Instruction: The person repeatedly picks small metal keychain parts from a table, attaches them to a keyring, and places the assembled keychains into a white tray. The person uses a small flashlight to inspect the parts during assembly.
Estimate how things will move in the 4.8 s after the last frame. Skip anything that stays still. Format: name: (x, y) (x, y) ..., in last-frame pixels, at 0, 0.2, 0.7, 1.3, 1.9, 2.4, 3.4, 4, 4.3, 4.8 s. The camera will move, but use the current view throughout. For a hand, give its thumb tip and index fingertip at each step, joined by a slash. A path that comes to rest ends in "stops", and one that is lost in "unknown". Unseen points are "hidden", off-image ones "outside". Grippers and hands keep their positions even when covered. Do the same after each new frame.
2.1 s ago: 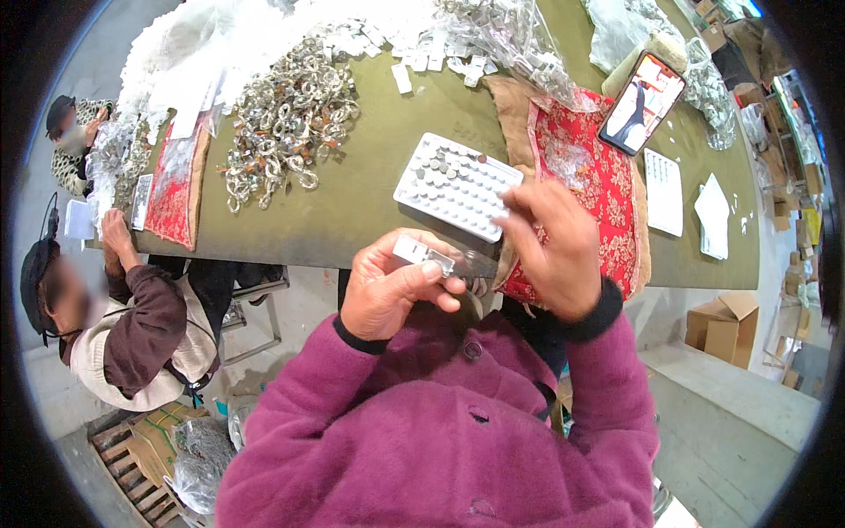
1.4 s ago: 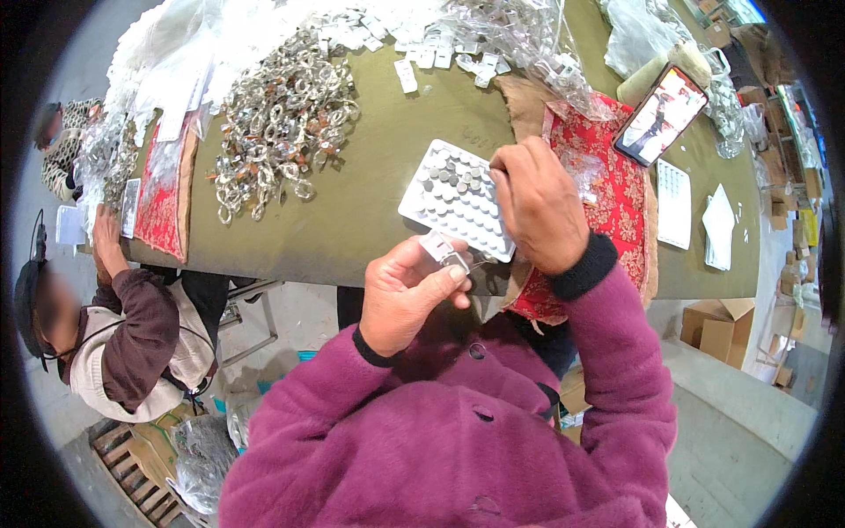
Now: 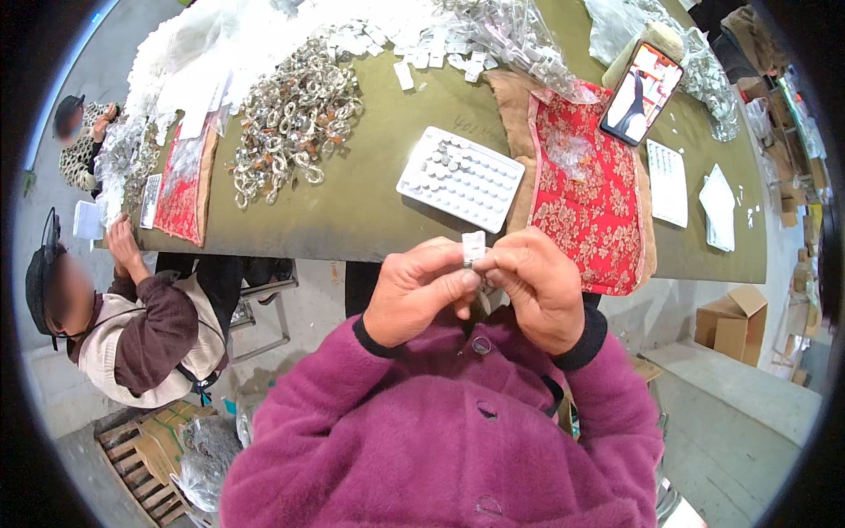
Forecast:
LED string light with white battery case: (474, 251) (442, 238) (447, 228) (466, 271) (478, 282) (498, 288) (539, 264) (547, 275) (538, 274) (532, 280)
left hand: (471, 280)/(485, 255) (442, 257)/(456, 238) (453, 250)/(453, 217) (473, 289)/(475, 262) (476, 295)/(477, 255) (488, 296)/(503, 269) (535, 277)/(542, 255) (536, 286)/(543, 257) (529, 288)/(523, 263) (522, 287)/(521, 267)
right hand: (494, 269)/(492, 254) (482, 186)/(485, 176) (483, 225)/(487, 223) (487, 278)/(491, 288) (493, 293)/(481, 311) (514, 290)/(511, 300) (585, 198)/(594, 191) (593, 207)/(601, 200) (599, 211)/(605, 202) (590, 210)/(597, 198)

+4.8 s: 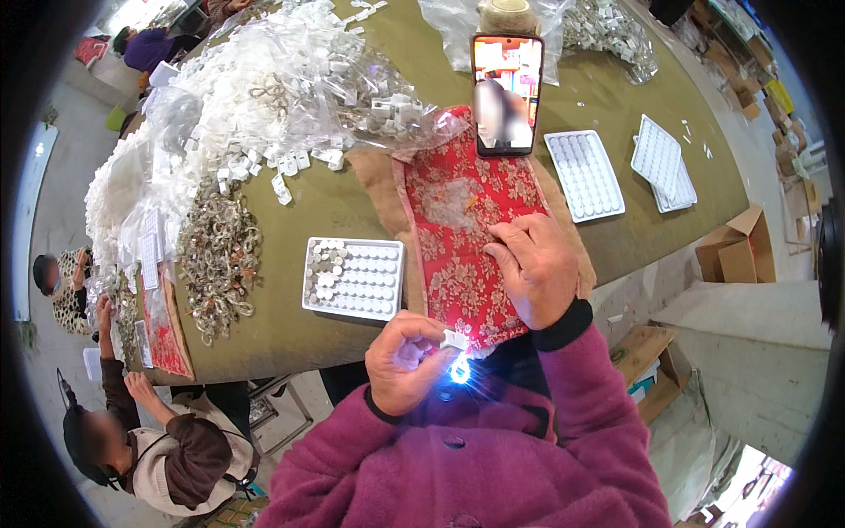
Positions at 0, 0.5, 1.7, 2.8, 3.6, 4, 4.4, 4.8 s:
LED string light with white battery case: (456, 343) (451, 350) (424, 390) (315, 338) hidden hidden hidden hidden
left hand: (450, 352)/(437, 337) (450, 359)/(436, 342) (417, 386)/(420, 370) (304, 339)/(305, 320) (239, 272)/(240, 264) (197, 271)/(192, 260) (197, 285)/(186, 276) (199, 306)/(193, 299)
right hand: (499, 247)/(500, 233) (488, 237)/(492, 228) (440, 386)/(439, 383) (437, 297)/(440, 287) (433, 313)/(437, 300) (437, 302)/(440, 295) (440, 295)/(441, 286) (441, 287)/(442, 280)

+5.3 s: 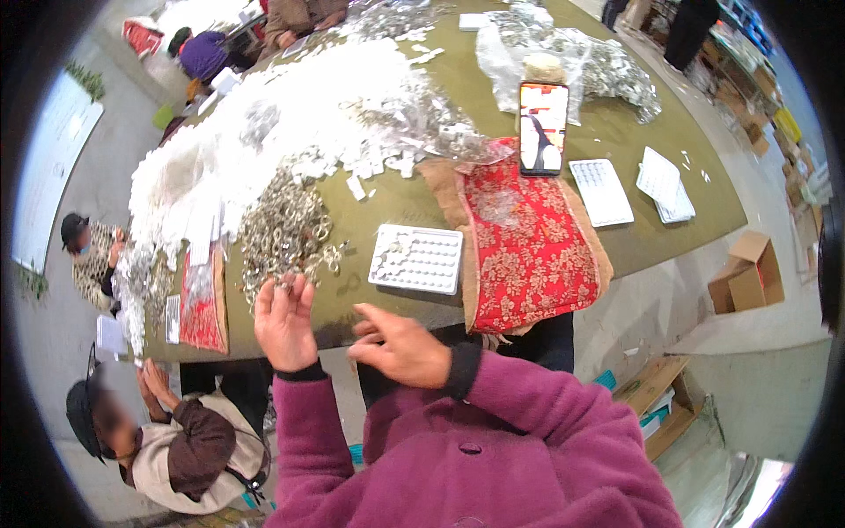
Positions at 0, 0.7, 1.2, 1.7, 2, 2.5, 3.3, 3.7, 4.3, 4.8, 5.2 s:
coiled LED wire bundle: (287, 282) (313, 298) (327, 305) (320, 305) (354, 300) (344, 309) (374, 310) (375, 300) (364, 306) (356, 303) (336, 294)
coiled LED wire bundle: (316, 282) (348, 292) (340, 305) (348, 287) (359, 308) (381, 289) (378, 335) (387, 319) (375, 327) (380, 318) (359, 302)
left hand: (274, 289)/(272, 279) (307, 306)/(302, 287) (334, 315)/(315, 290) (332, 305)/(315, 298) (349, 311)/(338, 296) (361, 308)/(339, 283) (366, 319)/(358, 298) (368, 312)/(362, 300) (351, 302)/(347, 291) (346, 313)/(337, 308) (339, 309)/(328, 303)
right hand: (353, 352)/(357, 309) (354, 294)/(349, 279) (342, 308)/(342, 298) (366, 292)/(365, 283) (370, 300)/(370, 290) (384, 298)/(380, 280) (379, 309)/(375, 292) (382, 300)/(376, 290) (375, 306)/(372, 281) (371, 272)/(362, 271) (353, 302)/(344, 276)

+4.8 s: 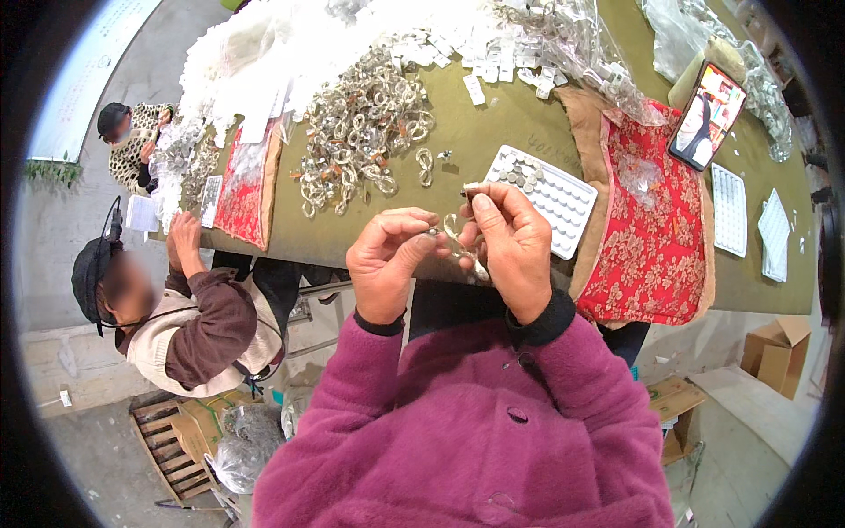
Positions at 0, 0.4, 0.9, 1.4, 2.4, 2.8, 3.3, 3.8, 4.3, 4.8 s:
white plastic battery case: (474, 90) (474, 90) (474, 90) (474, 90) (474, 90) (471, 81) (522, 268) (523, 317) (512, 320) (525, 342)
coiled LED wire bundle: (446, 231) (425, 215) (478, 276) (530, 298) (621, 249) (625, 250) (612, 261) (549, 321) (537, 318) (566, 359)
coiled LED wire bundle: (475, 261) (452, 233) (419, 196) stops
left hand: (430, 240)/(421, 232) (421, 233)/(410, 223) (468, 283)/(463, 267) (517, 304)/(517, 294) (418, 154)/(411, 132) (469, 95)/(448, 75) (509, 269)/(523, 257) (527, 327)/(532, 299) (521, 328)/(530, 300) (533, 343)/(537, 317)
right hand: (477, 200)/(464, 194) (445, 232)/(444, 197) (488, 283)/(490, 272) (546, 309)/(549, 301) (625, 258)/(631, 248) (628, 254)/(631, 250) (612, 269)/(619, 263) (544, 324)/(559, 314) (539, 332)/(543, 326) (561, 345)/(565, 348)

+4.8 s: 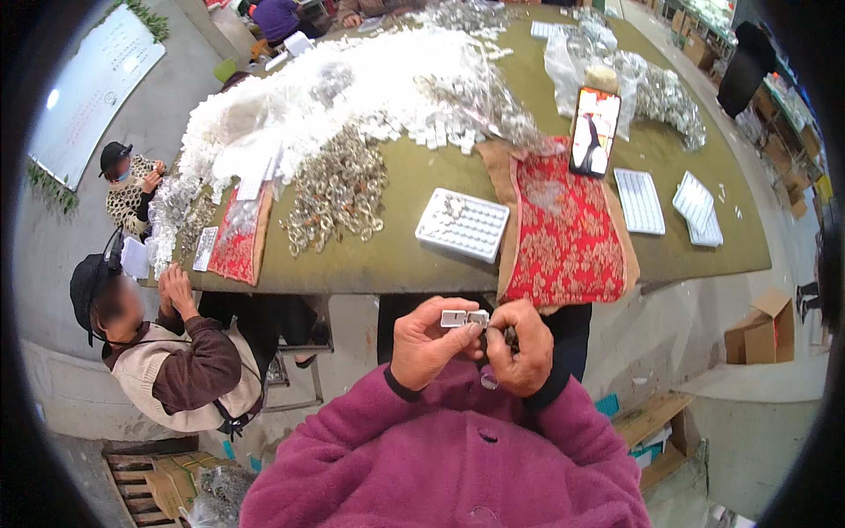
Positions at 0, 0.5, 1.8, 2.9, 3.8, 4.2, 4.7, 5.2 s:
white plastic battery case: (462, 318) (461, 321) (423, 262) (468, 280) (433, 263) (451, 257) (481, 280) (501, 291)
coiled LED wire bundle: (504, 337) (504, 325) (459, 274) (486, 308) (456, 298) (470, 280) hidden hidden
left hand: (474, 328)/(474, 307) (474, 331)/(473, 308) (432, 281)/(436, 268) (474, 304)/(480, 284) (433, 281)/(441, 272) (460, 284)/(457, 258) (478, 303)/(480, 281) (496, 322)/(496, 292)
right hand: (498, 326)/(499, 324) (486, 322)/(491, 320) (463, 226)/(469, 220) (496, 301)/(493, 281) (449, 240)/(452, 237) (480, 271)/(480, 275) (487, 292)/(489, 304) (504, 306)/(496, 300)

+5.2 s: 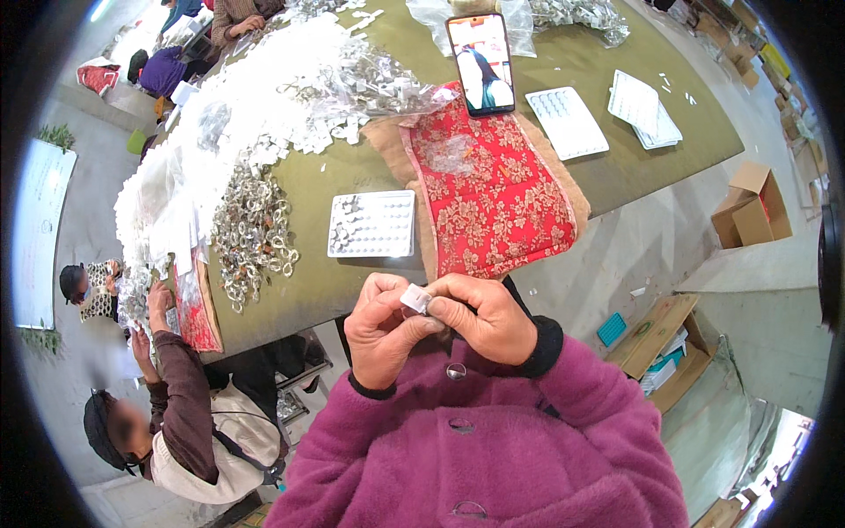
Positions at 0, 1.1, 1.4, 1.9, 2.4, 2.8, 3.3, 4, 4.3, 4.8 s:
white plastic battery case: (416, 298) (449, 293) (464, 271) (462, 262) (467, 258) (471, 256) (468, 267) (466, 308) (461, 314) (443, 305)
coiled LED wire bundle: hidden hidden hidden (495, 268) (494, 271) (498, 275) (448, 299) (446, 341) (437, 349) (440, 346)
left hand: (434, 322)/(422, 291) (452, 305)/(445, 277) (467, 290)/(461, 262) (474, 274)/(466, 251) (468, 278)/(465, 251) (469, 269)/(458, 243) (454, 271)/(459, 248) (449, 307)/(459, 287) (446, 307)/(457, 293) (435, 303)/(445, 284)
right hand: (431, 307)/(424, 300) (452, 286)/(459, 299) (462, 275)/(468, 288) (504, 213)/(511, 201) (523, 190)/(524, 182) (510, 204)/(512, 191) (481, 265)/(487, 253) (477, 301)/(481, 293) (472, 312)/(472, 306) (458, 292)/(459, 285)

